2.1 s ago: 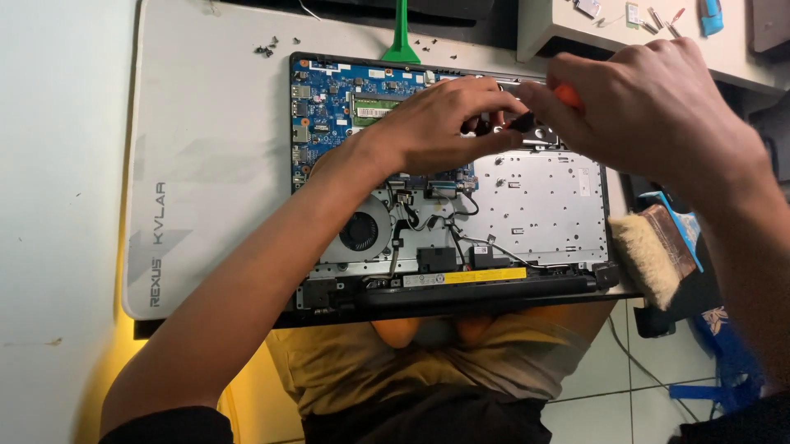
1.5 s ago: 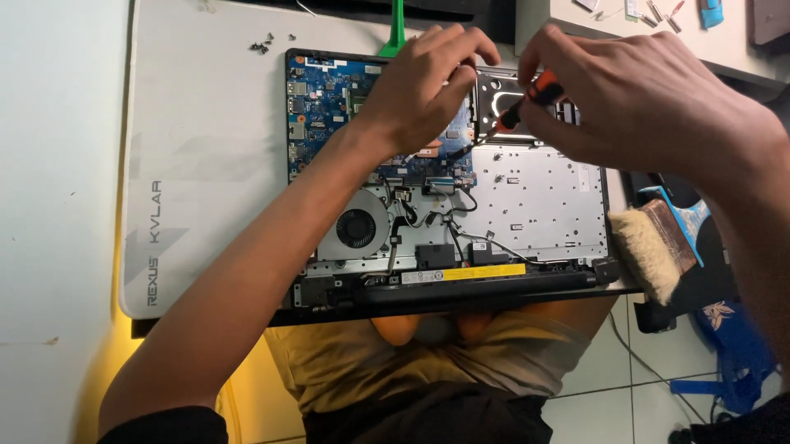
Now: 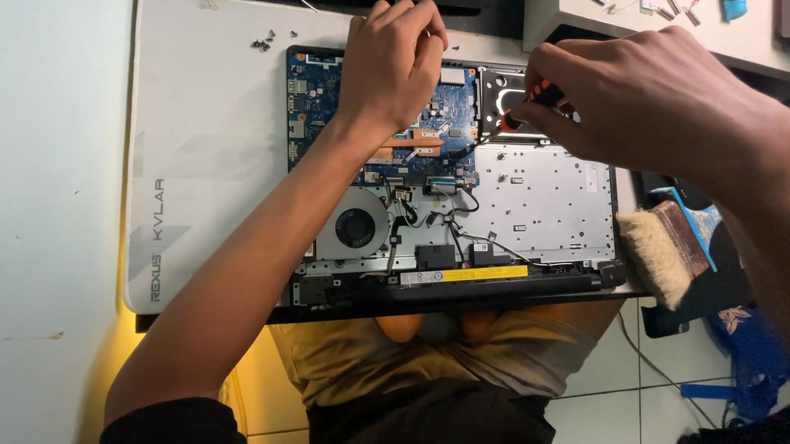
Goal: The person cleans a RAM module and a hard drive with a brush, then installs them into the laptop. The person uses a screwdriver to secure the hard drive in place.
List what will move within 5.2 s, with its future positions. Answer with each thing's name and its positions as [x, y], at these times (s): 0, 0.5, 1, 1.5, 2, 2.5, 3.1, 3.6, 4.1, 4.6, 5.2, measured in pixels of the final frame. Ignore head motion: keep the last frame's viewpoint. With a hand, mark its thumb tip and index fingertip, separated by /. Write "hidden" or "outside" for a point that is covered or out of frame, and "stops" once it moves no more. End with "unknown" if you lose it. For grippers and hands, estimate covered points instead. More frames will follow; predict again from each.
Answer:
orange and black screwdriver: [533, 101] [532, 105] [536, 99] [518, 23] [514, 27] [542, 6] [572, 51] [568, 56] [578, 57] stops
left hand: [428, 40]/[440, 50] [428, 41]/[441, 53] [425, 31]/[429, 40] outside/[401, 20] outside/[418, 26] [429, 13]/[428, 27] [505, 55]/[500, 28] [496, 59]/[493, 50] [500, 56]/[506, 50] [496, 56]/[507, 44] [503, 54]/[511, 43]
right hand: [525, 109]/[558, 83] [531, 122]/[554, 91] [522, 125]/[547, 90] [499, 26]/[524, 5] [487, 32]/[508, 14] [519, 14]/outside [558, 50]/[564, 36] [556, 61]/[563, 44] [558, 66]/[575, 45] [553, 69]/[575, 43] [558, 70]/[581, 42]

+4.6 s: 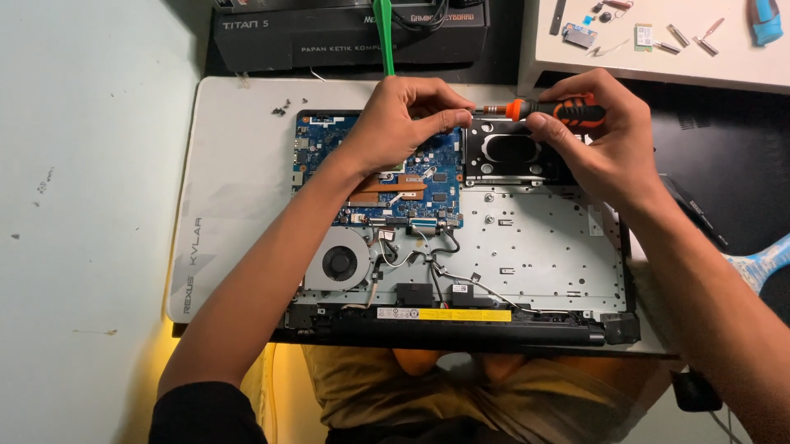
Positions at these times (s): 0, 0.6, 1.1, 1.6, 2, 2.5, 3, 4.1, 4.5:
orange and black screwdriver: [549, 111] [552, 112] [553, 113] [588, 109] [658, 75] [618, 90] [607, 95] [539, 78] [545, 88]
left hand: [468, 121]/[476, 110] [470, 119]/[477, 109] [472, 122]/[479, 113] [482, 164]/[492, 122] [500, 187]/[512, 145] [490, 207]/[509, 171] [488, 208]/[510, 172] [487, 209]/[505, 173] [489, 144]/[503, 139]
right hand: [529, 126]/[548, 101] [531, 126]/[551, 99] [532, 131]/[551, 104] [583, 118]/[609, 82] [636, 77]/[653, 67] [592, 98]/[606, 89] [582, 103]/[598, 93] [531, 87]/[559, 72] [513, 97]/[572, 75]

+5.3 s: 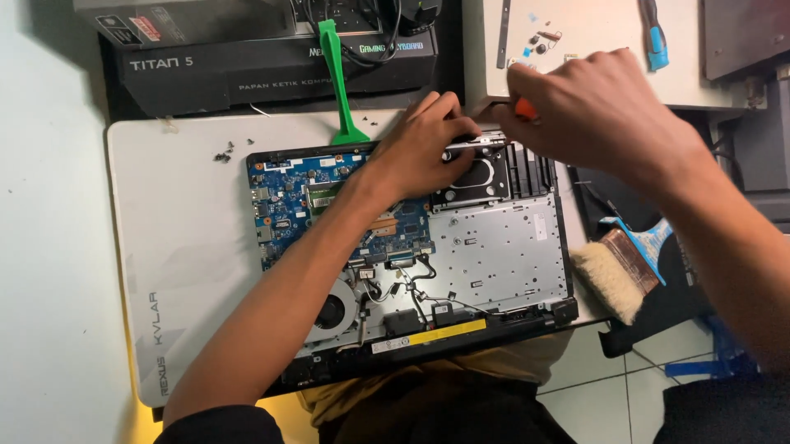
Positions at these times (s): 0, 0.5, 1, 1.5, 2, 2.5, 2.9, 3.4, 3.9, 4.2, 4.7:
orange and black screwdriver: [518, 111] [571, 128] [553, 136] [551, 129] [556, 134] [559, 141] [548, 145] [545, 148] [544, 153] [552, 146] [596, 125]
left hand: [468, 158]/[475, 141] [474, 148]/[479, 133] [478, 146]/[480, 136] [483, 141]/[482, 137] [479, 139]/[480, 137] [472, 139]/[472, 143] [472, 142]/[472, 144] [472, 141]/[471, 144] [475, 137]/[468, 142] [486, 150]/[488, 132] [491, 197]/[505, 146]
right hand: [503, 112]/[549, 109] [572, 121]/[582, 116] [554, 133]/[564, 126] [554, 132]/[564, 120] [557, 139]/[568, 126] [555, 143]/[570, 132] [545, 149]/[560, 137] [541, 157]/[551, 142] [538, 158]/[550, 146] [551, 153]/[566, 136] [600, 122]/[616, 112]

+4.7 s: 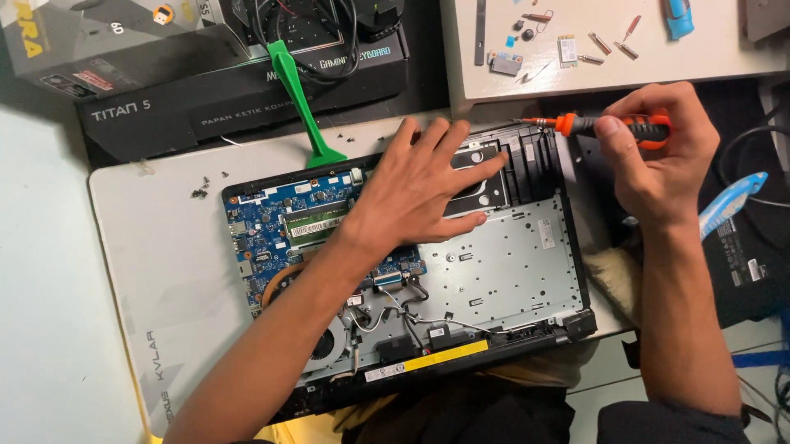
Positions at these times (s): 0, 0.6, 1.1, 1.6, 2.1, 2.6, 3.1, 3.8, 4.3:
orange and black screwdriver: [602, 127] [563, 138] [548, 142] [533, 140] [495, 117] [483, 125] [513, 117] [501, 122] [538, 122]
left hand: [483, 209]/[498, 151] [469, 193]/[463, 145] [465, 188]/[463, 143] [468, 191]/[467, 145] [470, 195]/[468, 144] [474, 166]/[477, 119] [505, 162]/[485, 146] [495, 153]/[500, 134] [449, 144]/[474, 142]
right hand: [606, 122]/[626, 111] [557, 135]/[578, 119] [539, 139]/[561, 126] [520, 143]/[534, 119] [462, 121]/[534, 114] [461, 119]/[516, 117] [473, 101]/[552, 139] [485, 118]/[544, 130] [550, 118]/[552, 97]

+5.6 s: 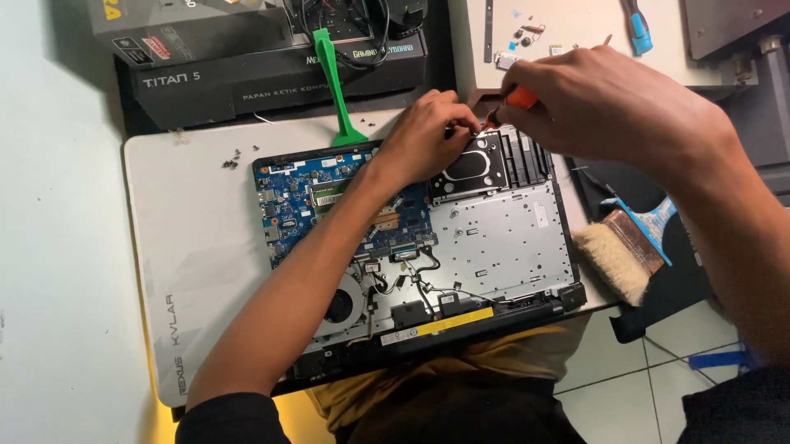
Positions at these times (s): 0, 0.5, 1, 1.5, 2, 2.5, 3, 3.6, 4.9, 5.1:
orange and black screwdriver: [512, 102] [502, 90] [508, 85] [496, 109] [504, 94] [512, 96] [504, 97] [501, 102] [549, 114] [556, 116]
left hand: [466, 131]/[474, 134] [489, 122]/[491, 111] [489, 125]/[487, 121] [462, 120]/[472, 133] [464, 119]/[470, 128] [463, 118]/[470, 127] [458, 119]/[470, 131] [460, 119]/[469, 129] [462, 181]/[462, 111] [460, 178]/[452, 104]
right hand: [511, 110]/[529, 97] [486, 86]/[538, 95] [481, 84]/[538, 73] [497, 75]/[548, 105] [486, 99]/[528, 76] [490, 86]/[543, 74] [509, 101]/[530, 88] [503, 113]/[519, 106] [536, 122]/[542, 104] [548, 122]/[554, 103]

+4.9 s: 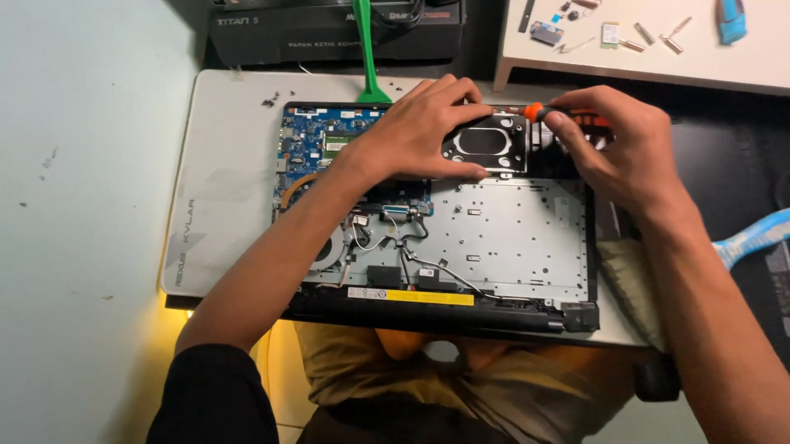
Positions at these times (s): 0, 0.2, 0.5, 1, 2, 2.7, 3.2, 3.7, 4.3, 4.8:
orange and black screwdriver: [565, 117] [570, 117] [541, 127] [511, 147] [347, 53] [354, 97] [358, 120] [370, 129] [347, 113] [365, 123]
metal screwdriver bit: [632, 46] [632, 46] [632, 46] [632, 46] [606, 59] hidden hidden hidden hidden hidden
left hand: [481, 179]/[491, 115] [480, 175]/[481, 106] [492, 142]/[506, 110] [510, 147]/[526, 134] [328, 15]/[362, 59] unknown
right hand: [551, 124]/[558, 107] [561, 123]/[568, 105] [538, 145]/[534, 118] [506, 177]/[516, 162] [619, 76]/[623, 79] unknown

